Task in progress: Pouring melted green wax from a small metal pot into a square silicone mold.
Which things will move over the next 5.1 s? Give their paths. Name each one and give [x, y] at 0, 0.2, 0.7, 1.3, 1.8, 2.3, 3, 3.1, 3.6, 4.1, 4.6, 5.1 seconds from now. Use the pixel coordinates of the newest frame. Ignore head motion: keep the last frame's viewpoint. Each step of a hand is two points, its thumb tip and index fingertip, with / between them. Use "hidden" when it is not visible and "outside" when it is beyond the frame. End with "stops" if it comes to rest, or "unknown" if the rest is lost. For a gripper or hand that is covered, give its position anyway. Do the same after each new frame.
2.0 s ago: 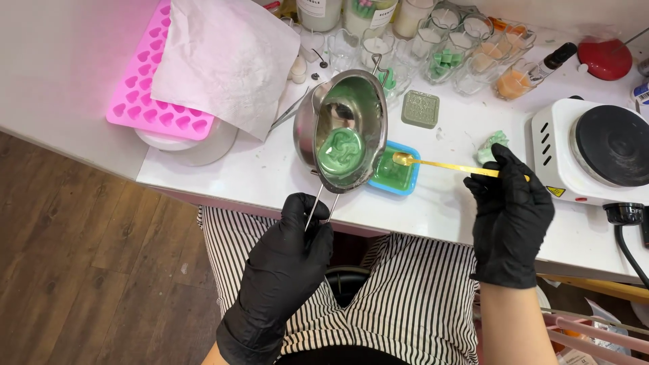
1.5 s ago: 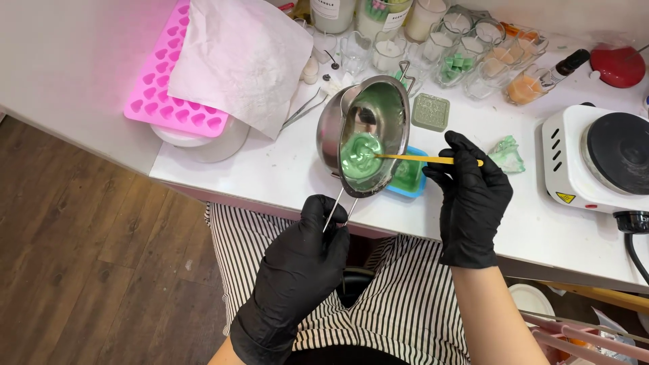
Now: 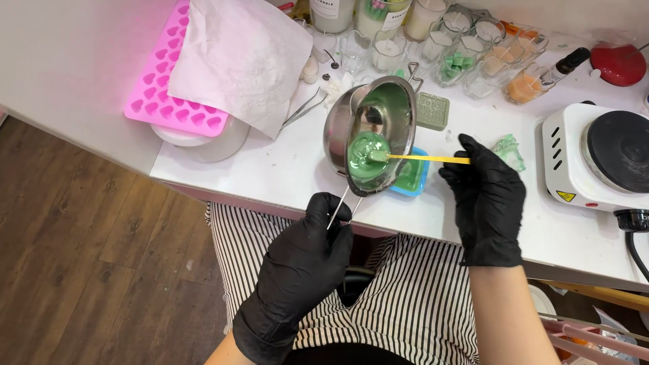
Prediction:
small steel melting pot: [372, 134] [361, 130] [355, 129] [374, 136] [348, 125] [365, 133] [358, 127] [352, 126] [361, 132] [375, 138] [356, 131] [369, 136]
long gold spoon: [431, 158] [454, 163] [468, 163] [425, 159] [465, 166] [442, 151] [461, 164] [466, 165] [457, 159] [423, 160] [465, 170] [457, 158]
left hand: [347, 232]/[339, 211] [341, 227]/[332, 209] [335, 225]/[327, 209] [347, 237]/[339, 216] [330, 225]/[321, 207] [342, 230]/[333, 211] [338, 226]/[328, 207] [334, 225]/[325, 206] [339, 227]/[330, 210] [349, 233]/[342, 214] [337, 228]/[329, 210] [345, 232]/[338, 215]
right hand: [480, 152]/[467, 141] [505, 158]/[493, 147] [522, 157]/[510, 144] [477, 151]/[462, 139] [512, 161]/[506, 145] [490, 146]/[483, 131] [513, 156]/[499, 144] [516, 160]/[508, 145] [507, 157]/[501, 143] [469, 152]/[459, 140] [514, 167]/[509, 151] [509, 157]/[502, 142]

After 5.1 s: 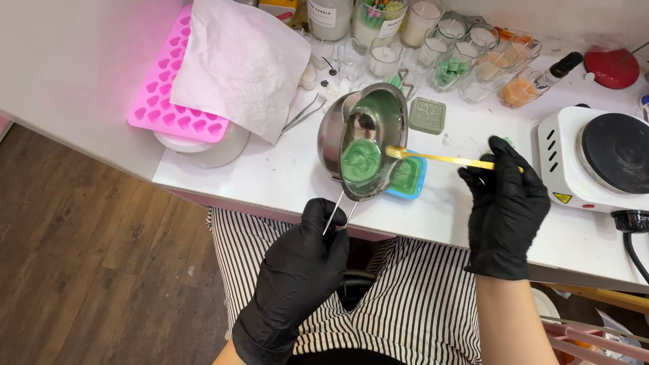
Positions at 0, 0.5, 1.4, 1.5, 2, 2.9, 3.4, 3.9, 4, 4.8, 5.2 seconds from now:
small steel melting pot: [365, 140] [372, 141] [351, 131] [354, 132] [363, 135] [336, 126] [363, 133] [351, 132] [343, 130] [352, 131] [376, 137]
long gold spoon: [453, 160] [424, 161] [455, 154] [447, 149] [413, 158] [469, 166] [431, 151] [442, 163] [454, 165] [454, 152] [429, 161]
left hand: [343, 235]/[335, 218] [347, 236]/[341, 217] [335, 226]/[326, 209] [336, 228]/[328, 211] [342, 231]/[336, 214] [322, 224]/[312, 205] [339, 232]/[332, 214] [333, 229]/[325, 212] [327, 227]/[320, 210] [334, 228]/[326, 210] [352, 234]/[346, 216]
right hand: [504, 159]/[497, 143] [469, 153]/[457, 142] [506, 151]/[496, 138] [496, 145]/[489, 132] [460, 149]/[449, 138] [515, 158]/[511, 142] [473, 147]/[469, 129] [491, 156]/[479, 144] [503, 158]/[493, 144] [506, 152]/[498, 138] [474, 154]/[467, 139]

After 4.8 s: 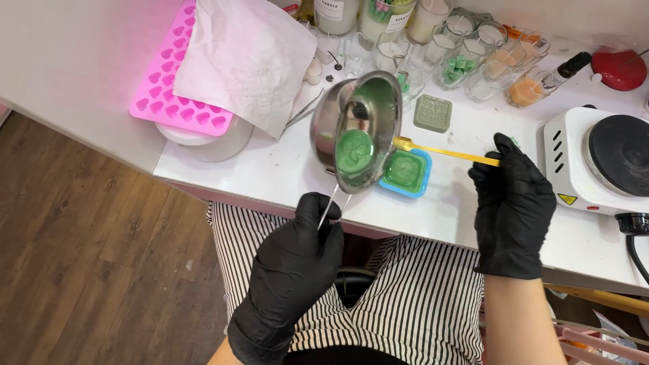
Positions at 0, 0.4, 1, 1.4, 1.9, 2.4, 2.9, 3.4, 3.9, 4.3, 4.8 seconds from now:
small steel melting pot: [358, 131] [381, 138] [352, 126] [349, 125] [372, 133] [352, 128] [340, 123] [363, 129] [370, 129] [340, 120] [349, 124]
long gold spoon: [458, 155] [433, 163] [474, 171] [481, 167] [435, 154] [456, 161] [474, 167] [445, 138] [423, 154] [470, 162] [473, 153]
left hand: [337, 229]/[330, 210] [355, 234]/[350, 216] [335, 221]/[328, 204] [333, 222]/[325, 204] [345, 231]/[338, 213] [333, 225]/[325, 207] [324, 221]/[315, 203] [340, 226]/[333, 207] [345, 226]/[339, 207] [326, 220]/[317, 202] [331, 224]/[322, 205]
right hand: [511, 156]/[503, 142] [478, 157]/[472, 142] [526, 167]/[518, 152] [534, 165]/[530, 146] [479, 146]/[474, 129] [505, 154]/[492, 143] [522, 162]/[520, 144] [493, 136]/[492, 115] [474, 143]/[462, 131] [523, 152]/[512, 139] [531, 144]/[523, 128]

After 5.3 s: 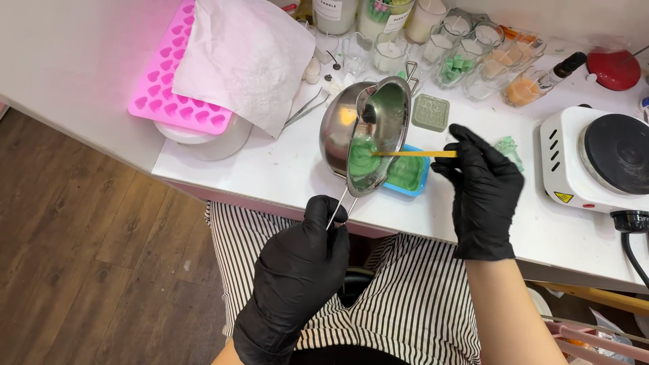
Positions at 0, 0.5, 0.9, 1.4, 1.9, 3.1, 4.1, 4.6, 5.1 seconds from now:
small steel melting pot: [366, 134] [348, 127] [347, 125] [367, 128] [376, 130] [364, 129] [355, 123] [367, 131] [382, 138]
long gold spoon: [421, 154] [455, 161] [471, 169] [443, 141] [427, 155] [448, 148] [471, 165] [467, 156] [433, 160]
left hand: [342, 230]/[336, 212] [330, 224]/[324, 206] [328, 223]/[321, 205] [342, 224]/[335, 207] [347, 227]/[343, 209] [340, 225]/[334, 208] [335, 222]/[328, 204] [342, 228]/[337, 210] [352, 235]/[347, 216]
right hand: [465, 145]/[458, 129] [506, 154]/[494, 141] [519, 164]/[521, 145] [501, 138]/[493, 123] [475, 146]/[463, 134] [506, 148]/[499, 132] [529, 158]/[518, 144] [523, 155]/[509, 142] [482, 154]/[470, 141]

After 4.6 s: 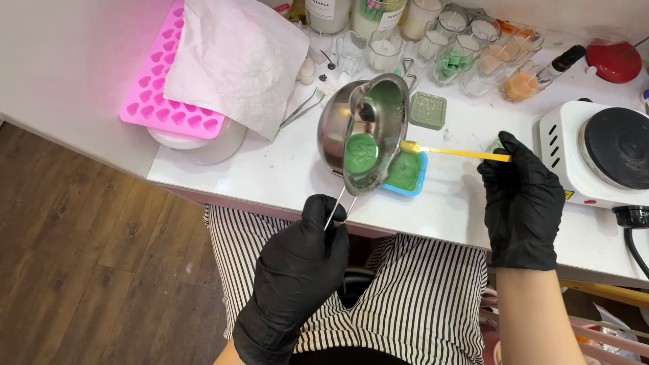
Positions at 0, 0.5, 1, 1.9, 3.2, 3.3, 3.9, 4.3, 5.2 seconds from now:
small steel melting pot: [364, 132] [379, 138] [354, 125] [374, 132] [365, 129] [370, 130] [363, 127] [369, 127] [358, 127]
long gold spoon: [467, 153] [432, 159] [470, 163] [430, 147] [435, 148] [424, 147] [422, 145] [439, 150] [470, 180]
right hand: [523, 151]/[508, 138] [481, 151]/[469, 139] [526, 158]/[515, 144] [480, 139]/[474, 124] [490, 138]/[482, 125] [474, 139]/[466, 124] [464, 140]/[449, 127] [480, 153]/[464, 142] [514, 188]/[498, 177]

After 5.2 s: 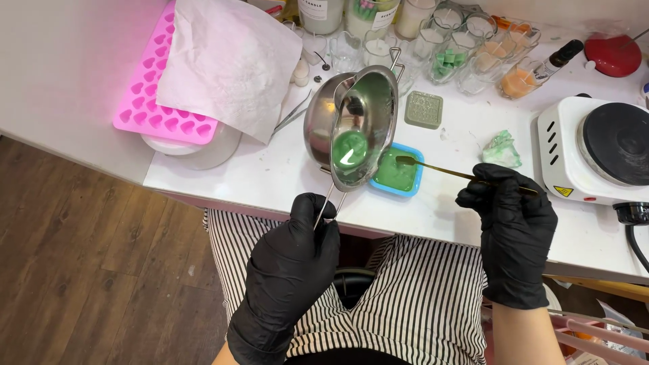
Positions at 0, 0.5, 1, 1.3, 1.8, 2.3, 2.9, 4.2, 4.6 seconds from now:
small steel melting pot: [352, 126] [358, 128] [367, 130] [359, 125] [361, 124] [365, 130] [365, 132] [371, 135] [372, 138]
long gold spoon: [465, 175] [440, 152] [427, 163] [459, 168] [481, 185] [477, 156] [449, 155] [457, 162] [452, 185]
left hand: [334, 228]/[325, 208] [338, 229]/[331, 211] [342, 231]/[337, 211] [338, 226]/[332, 207] [339, 225]/[332, 205] [340, 229]/[333, 210] [340, 229]/[336, 212] [343, 232]/[338, 213] [346, 235]/[341, 215]
right hand: [509, 183]/[494, 173] [484, 161]/[466, 148] [470, 163]/[448, 156] [507, 171]/[483, 163] [512, 197]/[508, 186] [521, 163]/[510, 154] [480, 161]/[479, 149] [482, 172]/[479, 162] [487, 185]/[478, 177]

